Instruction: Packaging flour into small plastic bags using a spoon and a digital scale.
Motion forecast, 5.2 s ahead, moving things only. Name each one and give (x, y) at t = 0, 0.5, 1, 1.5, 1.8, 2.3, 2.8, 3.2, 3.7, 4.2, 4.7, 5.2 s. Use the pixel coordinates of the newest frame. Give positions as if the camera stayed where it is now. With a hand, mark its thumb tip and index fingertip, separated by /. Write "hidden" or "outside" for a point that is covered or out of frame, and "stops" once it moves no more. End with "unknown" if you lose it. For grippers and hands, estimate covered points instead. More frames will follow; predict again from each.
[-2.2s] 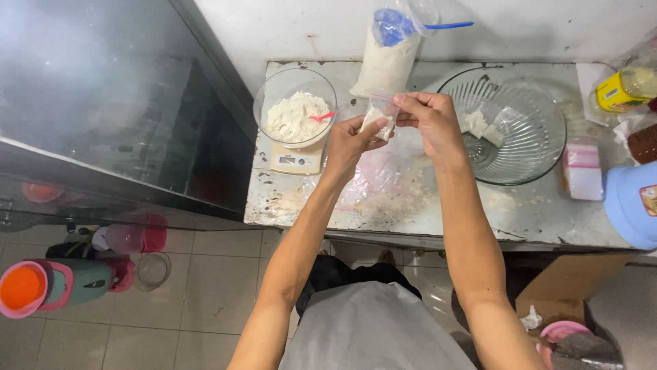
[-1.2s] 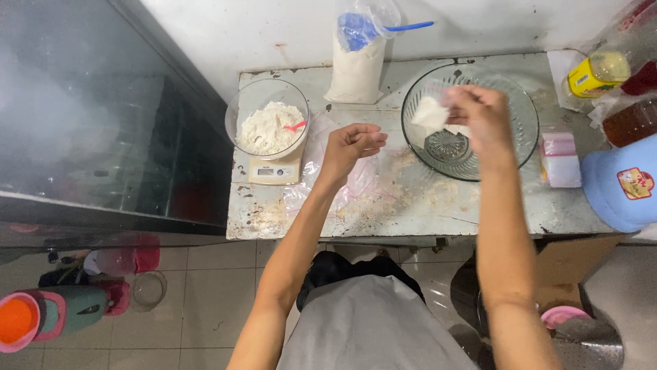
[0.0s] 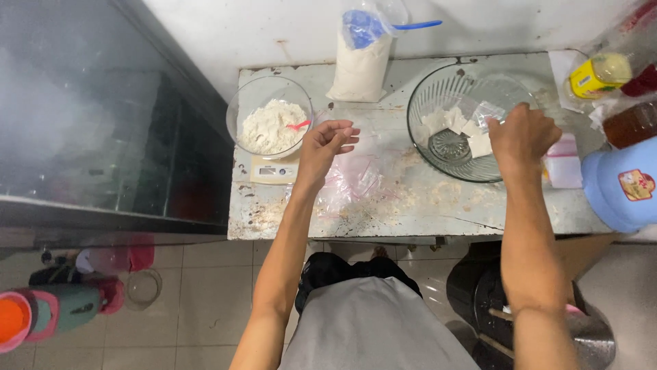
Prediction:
small clear zip bag: hidden hidden hidden (346, 170) (344, 169) (342, 163) (325, 162) (338, 157) (335, 152) (322, 148) (330, 141) (335, 141)
left hand: (351, 129)/(352, 123) (318, 185)/(320, 176) (331, 192)/(325, 180) (336, 188)/(329, 181) (337, 181)/(329, 175) (326, 159)/(327, 158) (313, 151)/(318, 147) (338, 151)/(333, 140) (329, 144)/(332, 133) (312, 139)/(315, 136) (334, 147)/(324, 113) (343, 147)/(333, 120)
right hand: (497, 119)/(516, 123) (337, 171)/(339, 157) (341, 165)/(340, 165) (360, 154)/(358, 152) (358, 149)/(357, 148) (343, 135)/(343, 134) (326, 146)/(328, 145) (338, 138)/(341, 139) (328, 134)/(331, 136) (320, 138)/(324, 135) (327, 135)/(328, 129) (340, 133)/(334, 130)

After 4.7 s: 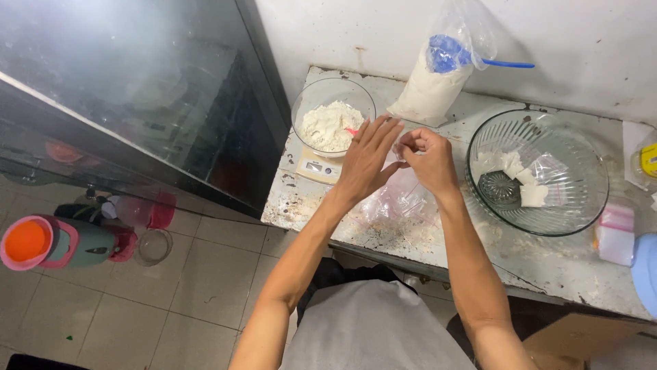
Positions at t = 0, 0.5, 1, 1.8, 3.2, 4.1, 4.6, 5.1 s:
small clear zip bag: (398, 154) (403, 156) (400, 160) (323, 142) (292, 128) (320, 118) (326, 121) (318, 113)
small red plastic spoon: (352, 132) (352, 132) (352, 132) (359, 132) (342, 135) (350, 97) (340, 110) (351, 127)
left hand: (399, 161)/(403, 126) (407, 163)/(407, 135) (402, 168)/(403, 141) (341, 147)/(326, 123) (310, 128)/(291, 106) (336, 120)/(319, 99) (345, 119)/(329, 100) (336, 115)/(321, 92)
right hand: (397, 147)/(399, 143) (411, 149)/(405, 145) (400, 159)/(397, 152) (363, 121)/(361, 117) (346, 137)/(348, 136) (352, 100)/(350, 100) (355, 104)/(351, 115) (355, 124)/(354, 126)

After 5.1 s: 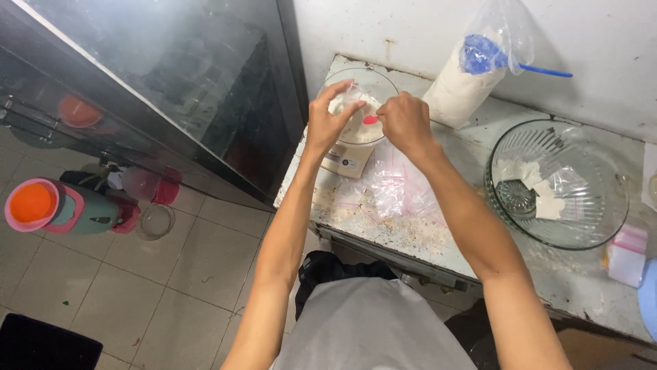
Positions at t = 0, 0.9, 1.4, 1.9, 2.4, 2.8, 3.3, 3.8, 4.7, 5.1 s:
small clear zip bag: (348, 101) (331, 99) (323, 100) (337, 103) (348, 110) (344, 106) (344, 105) (366, 105) (417, 124) (476, 152)
small red plastic spoon: (374, 119) (360, 113) (350, 118) (383, 91) (366, 98) (383, 88) (377, 122) (382, 125) stops
left hand: (366, 104)/(353, 79) (345, 101)/(329, 80) (338, 101)/(322, 79) (351, 105)/(337, 82) (362, 113)/(353, 91) (359, 108)/(346, 88) (360, 108)/(343, 84) (382, 111)/(370, 81) (427, 141)/(425, 128) (456, 148)/(468, 156)
right hand: (381, 116)/(380, 118) (368, 116)/(364, 122) (354, 118)/(348, 118) (391, 91)/(385, 91) (372, 97)/(370, 104) (387, 89)/(388, 88) (382, 116)/(383, 117) (381, 103)/(376, 103) (439, 118)/(441, 113) (499, 140)/(497, 140)

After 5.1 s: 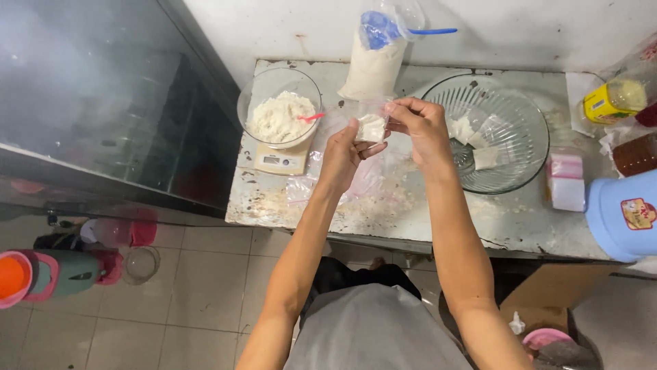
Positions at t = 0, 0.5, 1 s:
small clear zip bag: (372, 122) (365, 127) (340, 135)
left hand: (356, 122)/(371, 127) (372, 134)/(372, 129) (339, 130)/(345, 131)
right hand: (382, 106)/(383, 106) (378, 113)/(379, 114) (352, 120)/(353, 123)

